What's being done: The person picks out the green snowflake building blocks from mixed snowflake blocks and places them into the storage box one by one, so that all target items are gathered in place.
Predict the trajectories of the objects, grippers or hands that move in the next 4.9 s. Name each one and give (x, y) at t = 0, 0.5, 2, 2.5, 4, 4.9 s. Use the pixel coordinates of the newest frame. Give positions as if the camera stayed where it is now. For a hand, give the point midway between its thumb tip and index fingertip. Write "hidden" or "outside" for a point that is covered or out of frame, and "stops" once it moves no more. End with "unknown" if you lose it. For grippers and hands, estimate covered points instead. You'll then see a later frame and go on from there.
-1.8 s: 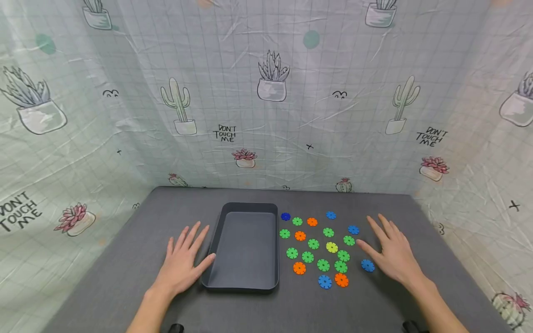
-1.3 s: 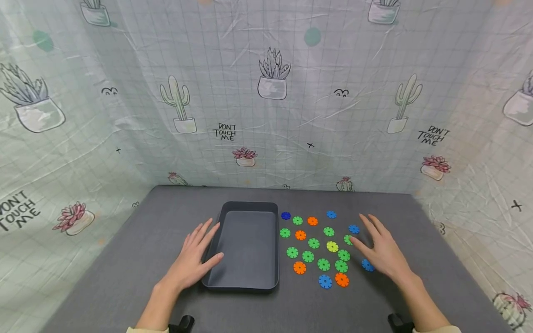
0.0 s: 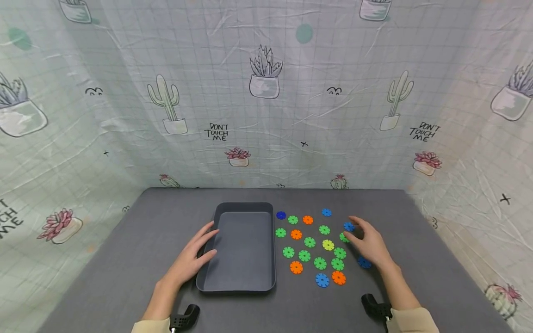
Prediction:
green snowflake block: (345, 238) (345, 238) (346, 238) (346, 238) (339, 237) (298, 224)
right hand: (347, 226) (343, 229) (343, 238) (344, 238) (337, 235) (297, 224)

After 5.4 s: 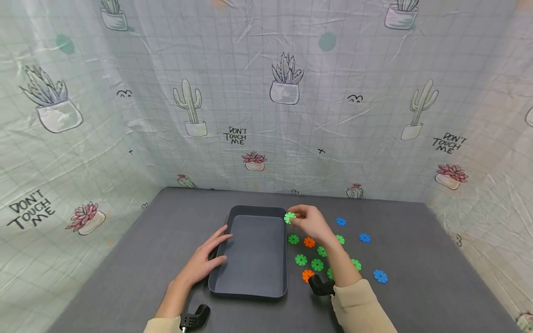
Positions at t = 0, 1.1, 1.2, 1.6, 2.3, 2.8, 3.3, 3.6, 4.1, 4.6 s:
green snowflake block: (290, 218) (258, 217) (257, 217) (254, 220) (250, 222) (245, 222) (241, 221) stops
right hand: (288, 217) (257, 216) (255, 217) (253, 218) (248, 222) (243, 222) (240, 221) (241, 221) (241, 218) (246, 213)

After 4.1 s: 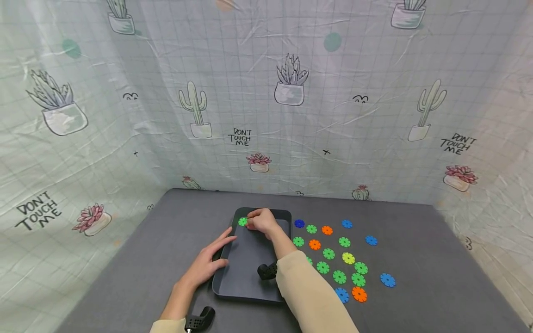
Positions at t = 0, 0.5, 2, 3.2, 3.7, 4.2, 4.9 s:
right hand: (245, 219) (251, 215) (306, 214) (346, 238) (356, 250) (361, 253) (359, 265)

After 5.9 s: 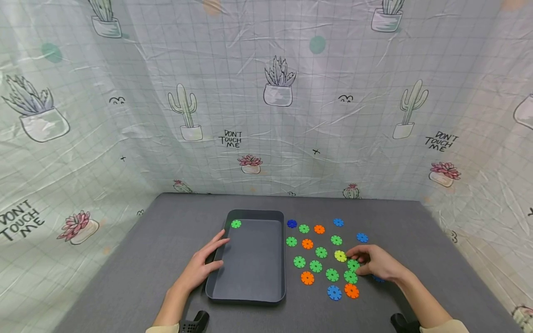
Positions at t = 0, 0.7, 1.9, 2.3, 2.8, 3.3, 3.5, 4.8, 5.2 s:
green snowflake block: (353, 265) (355, 265) (300, 229) (275, 225) (256, 221) (247, 221) stops
right hand: (351, 266) (351, 265) (299, 228) (275, 222) (255, 220) (247, 220) (247, 222) (251, 221) (252, 219)

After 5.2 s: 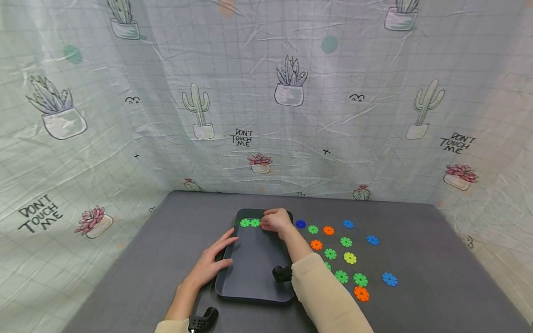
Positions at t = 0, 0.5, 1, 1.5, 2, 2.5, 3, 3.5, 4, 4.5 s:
right hand: (261, 217) (267, 208) (279, 205) (300, 218) (323, 227) (337, 241) (349, 254) (355, 263) (357, 269) (357, 276)

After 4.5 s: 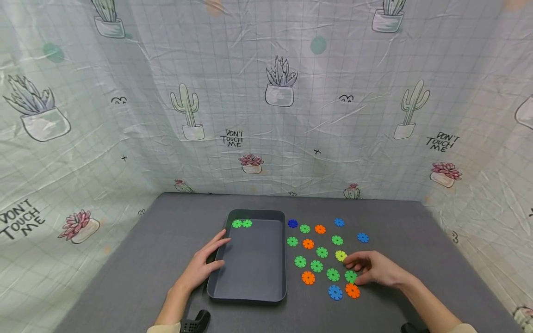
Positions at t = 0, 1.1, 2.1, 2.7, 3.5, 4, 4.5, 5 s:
green snowflake block: (351, 277) (354, 274) (341, 253) (321, 238) (297, 227) (278, 221) (261, 219) (248, 221)
right hand: (348, 274) (350, 276) (336, 251) (319, 237) (296, 226) (277, 222) (260, 218) (246, 221)

